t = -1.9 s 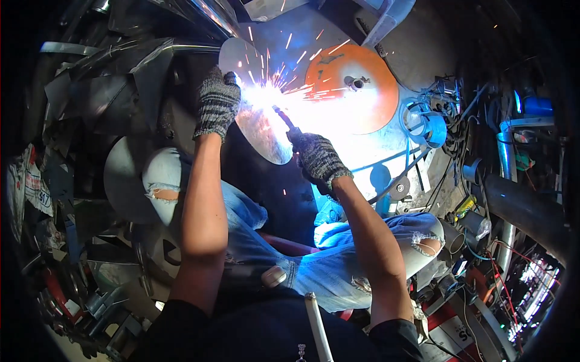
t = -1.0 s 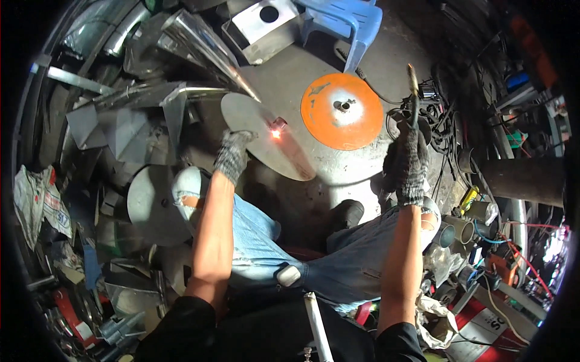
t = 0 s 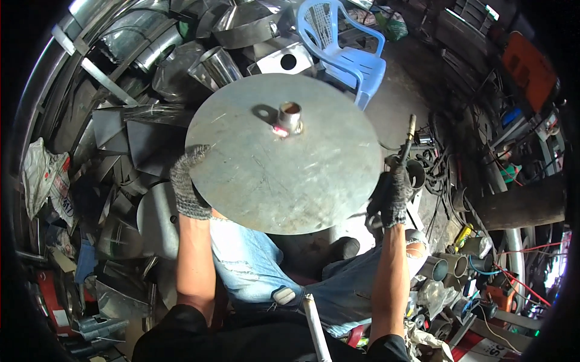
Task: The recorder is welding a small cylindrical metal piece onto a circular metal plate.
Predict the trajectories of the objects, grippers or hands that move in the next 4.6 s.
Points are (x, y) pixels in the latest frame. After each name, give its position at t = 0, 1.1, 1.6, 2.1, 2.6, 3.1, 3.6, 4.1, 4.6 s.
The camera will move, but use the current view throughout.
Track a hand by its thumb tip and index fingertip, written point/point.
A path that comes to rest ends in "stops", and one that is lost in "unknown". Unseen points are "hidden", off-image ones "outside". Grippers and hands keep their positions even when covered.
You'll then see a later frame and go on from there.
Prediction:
round metal plate with short pipe fitting: (285, 148) (292, 164) (295, 162) (299, 161) (299, 162) (296, 163) (298, 161) (295, 164) (291, 160)
welding torch: (401, 163) (320, 194) (331, 186) (328, 185) (326, 185) (320, 187) (321, 185) (316, 191) (328, 164)
left hand: (200, 159)/(208, 151) (282, 158)/(284, 153) (285, 151)/(281, 142) (290, 158)/(287, 139) (289, 160)/(287, 143) (287, 161)/(283, 144) (289, 159)/(285, 143) (283, 161)/(281, 144) (278, 143)/(275, 136)
right hand: (400, 161)/(391, 160) (307, 199)/(322, 195) (315, 188)/(333, 182) (312, 190)/(328, 184) (315, 188)/(328, 182) (312, 192)/(329, 181) (313, 189)/(331, 179) (306, 192)/(319, 190) (319, 172)/(324, 171)

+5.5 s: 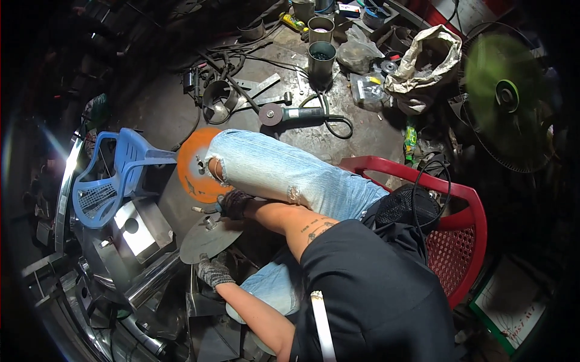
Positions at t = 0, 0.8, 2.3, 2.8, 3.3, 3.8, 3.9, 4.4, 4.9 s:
round metal plate with short pipe fitting: (211, 238) (212, 236) (215, 218) (207, 240) (207, 233) (206, 229) (211, 228) (200, 237) (207, 232)
welding torch: (220, 207) (227, 209) (246, 194) (221, 222) (225, 214) (218, 216) (219, 219) (216, 218) (210, 193)
left hand: (203, 254)/(201, 252) (203, 252)/(199, 251) (216, 229)/(224, 221) (225, 228)/(231, 219) (254, 225)/(256, 216) (267, 216)/(265, 207) (269, 214)/(266, 207) (194, 244)/(196, 223) (216, 233)/(212, 238)
right hand: (219, 211)/(224, 205) (236, 218)/(239, 207) (253, 190)/(242, 186) (205, 189)/(187, 180) (230, 174)/(216, 160) (224, 157)/(214, 136) (224, 154)/(215, 133) (212, 168)/(206, 148) (213, 196)/(211, 192)

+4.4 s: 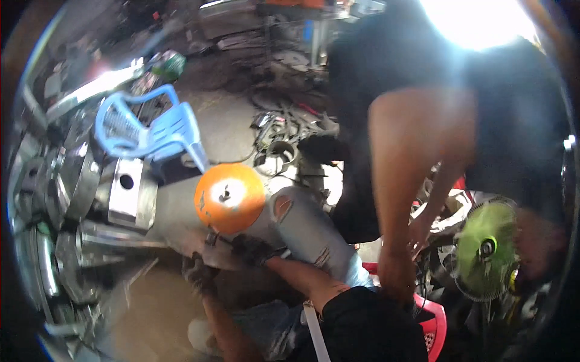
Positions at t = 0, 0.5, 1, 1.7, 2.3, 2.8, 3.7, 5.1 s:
round metal plate with short pipe fitting: (201, 248) (202, 248) (202, 251) (207, 257) (206, 257) (206, 256) (202, 256) (207, 260)
welding torch: (236, 243) (228, 219) (233, 239) (240, 246) (239, 248) (238, 247) (231, 235) (240, 251)
left hand: (192, 250)/(205, 234) (212, 254)/(199, 255) (202, 261)/(194, 260) (203, 265)/(196, 272) (205, 263)/(200, 272) (202, 264)/(198, 271) (193, 264)/(181, 259) (213, 267)/(212, 265)
right hand: (265, 203)/(267, 185) (230, 224)/(229, 220) (245, 242)/(231, 241) (249, 249)/(243, 249) (246, 252)/(242, 250) (256, 251)/(238, 248) (231, 237)/(240, 246) (251, 255)/(238, 250)

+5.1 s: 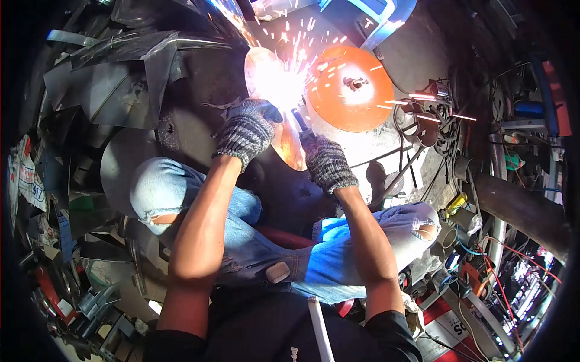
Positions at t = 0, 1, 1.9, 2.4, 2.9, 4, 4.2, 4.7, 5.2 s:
left hand: (272, 118)/(273, 116) (274, 116)/(275, 114) (265, 115)/(272, 116) (269, 116)/(274, 115) (261, 116)/(270, 116) (269, 115)/(273, 114) (266, 109)/(273, 110) (258, 114)/(267, 113) (267, 114)/(272, 108)

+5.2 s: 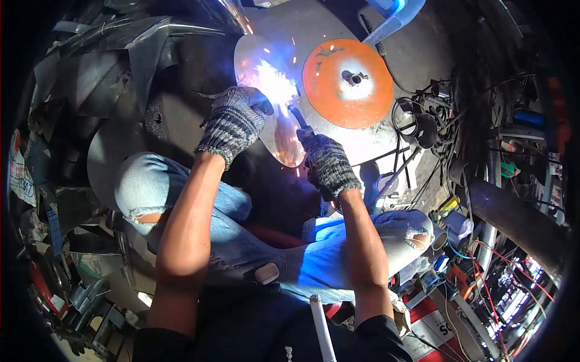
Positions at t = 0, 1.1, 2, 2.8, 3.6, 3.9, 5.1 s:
round metal plate with short pipe fitting: (269, 100) (270, 99) (268, 98) (269, 98) (270, 98) (267, 96) (295, 81)
welding torch: (305, 134) (307, 133) (308, 132) (306, 134) (307, 135) (336, 119) (404, 134)
left hand: (260, 108)/(266, 102) (256, 107)/(264, 106) (253, 106)/(261, 106) (253, 105)/(261, 105) (251, 103)/(260, 101) (246, 93)/(253, 70) (191, 91)/(202, 70)
right hand: (309, 156)/(304, 134) (304, 150)/(303, 144) (304, 143)/(305, 148) (310, 156)/(306, 143) (308, 144)/(303, 135) (335, 117)/(329, 130) (398, 136)/(396, 138)

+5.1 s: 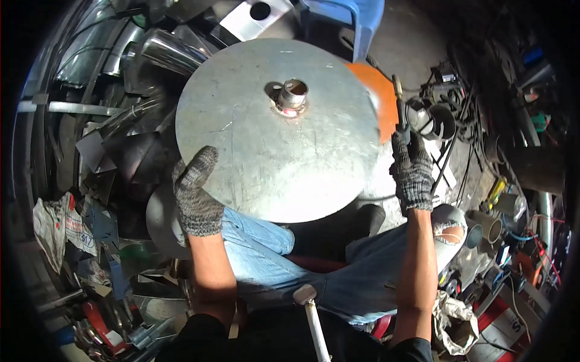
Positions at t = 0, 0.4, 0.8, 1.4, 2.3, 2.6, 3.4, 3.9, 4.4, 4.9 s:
round metal plate with short pipe fitting: (279, 127) (277, 112) (280, 103) (259, 111) (260, 89) (257, 79) (285, 105) (283, 125) (345, 75) (366, 66)
welding torch: (403, 134) hidden hidden hidden (372, 183) stops
left hand: (207, 155)/(212, 139) (178, 177)/(182, 164) (176, 174)/(179, 160) (234, 194)/(234, 184) (278, 222)/(266, 195) (250, 197)/(232, 168) (195, 147)/(198, 129) (203, 137)/(215, 125) (314, 113)/(337, 115) (306, 123)/(300, 92)
right hand: (398, 137)/(401, 141) (384, 152)/(388, 139) (372, 165)/(377, 151) (390, 121)/(368, 127) (360, 68)/(349, 68) (386, 66)/(374, 63) (421, 122)/(423, 80) (366, 162)/(394, 120) (328, 205)/(352, 180) (416, 289)/(499, 240)

